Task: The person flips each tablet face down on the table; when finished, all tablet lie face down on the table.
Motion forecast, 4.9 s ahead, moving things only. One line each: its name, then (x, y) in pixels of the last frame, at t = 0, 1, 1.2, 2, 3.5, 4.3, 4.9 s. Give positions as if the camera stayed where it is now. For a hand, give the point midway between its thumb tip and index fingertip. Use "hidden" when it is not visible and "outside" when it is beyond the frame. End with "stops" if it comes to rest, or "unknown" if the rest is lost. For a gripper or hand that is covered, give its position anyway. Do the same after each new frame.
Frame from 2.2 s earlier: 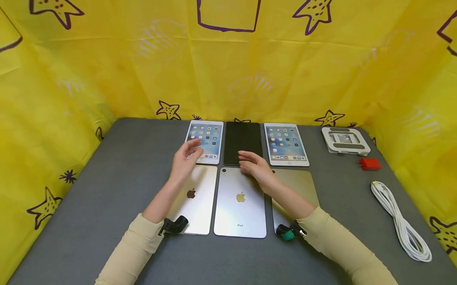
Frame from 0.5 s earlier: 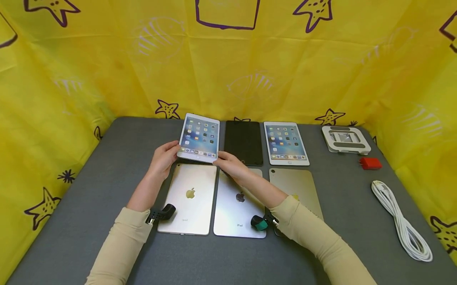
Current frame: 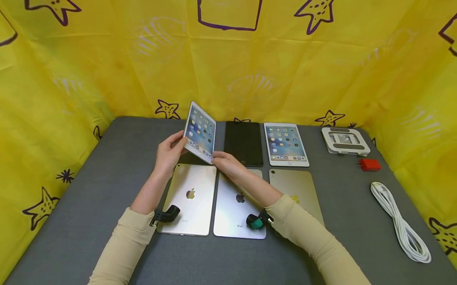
small gold tablet with white front: (200, 133) (207, 129) (207, 129) (211, 129) (216, 134) (208, 139) (204, 140)
left hand: (182, 134) (198, 129) (200, 129) (203, 133) (201, 148) (190, 148) (185, 147)
right hand: (207, 158) (207, 131) (205, 120) (204, 118) (225, 128) (221, 141) (217, 145)

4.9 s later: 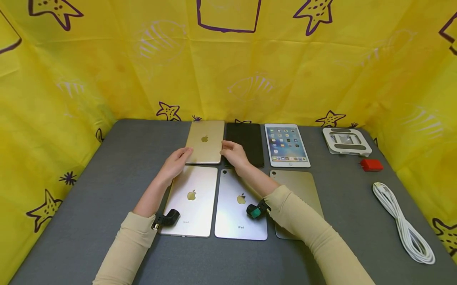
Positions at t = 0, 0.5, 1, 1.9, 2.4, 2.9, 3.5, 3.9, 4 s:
small dark gray tablet with black front: (244, 143) (244, 143) (244, 143) (244, 143) (243, 144) (243, 142) (237, 137) stops
left hand: (186, 148) (186, 149) (196, 150) (225, 156) (222, 153) (221, 151) (221, 143) (224, 138) (225, 138)
right hand: (218, 146) (216, 147) (223, 145) (258, 152) (258, 153) (258, 154) (246, 154) (240, 153) (239, 153)

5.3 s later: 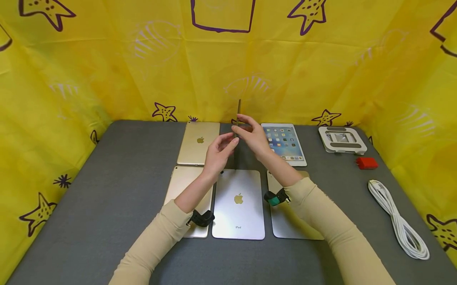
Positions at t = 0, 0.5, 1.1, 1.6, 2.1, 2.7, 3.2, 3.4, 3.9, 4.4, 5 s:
small dark gray tablet with black front: (238, 132) (240, 132) (243, 133) (247, 135) (249, 137) (246, 141) (243, 144) stops
left hand: (233, 136) (235, 139) (236, 156) (236, 157) (236, 158) (230, 157) stops
right hand: (232, 120) (235, 120) (244, 121) (253, 124) (261, 129) (262, 140) (259, 147) (258, 148) (257, 150) stops

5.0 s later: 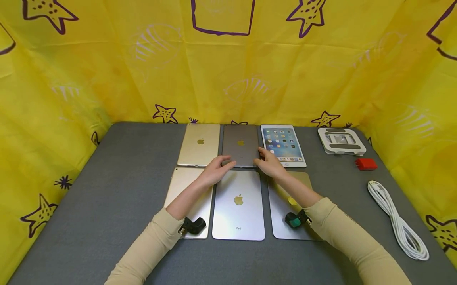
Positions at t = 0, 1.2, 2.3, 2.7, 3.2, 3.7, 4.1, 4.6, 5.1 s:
small gold tablet with white front: (283, 146) (283, 145) (281, 144) (277, 141) (273, 137) (270, 134) stops
left hand: (230, 160) (266, 158) (266, 157) (266, 153) (265, 146) (265, 138) (268, 135) (271, 136) (272, 136)
right hand: (255, 154) (301, 152) (299, 157) (292, 157) (284, 156) (275, 155) (272, 155) (273, 131) (271, 121)

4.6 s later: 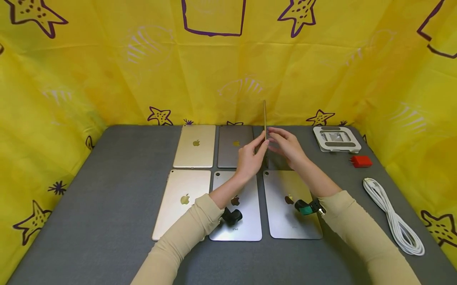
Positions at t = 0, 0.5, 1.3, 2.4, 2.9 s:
small gold tablet with white front: (266, 132) (267, 132) (273, 134) (281, 140) (280, 143)
left hand: (265, 135) (266, 136) (268, 154) (269, 159) (269, 160)
right hand: (268, 131) (265, 120) (277, 121) (297, 136) (299, 145)

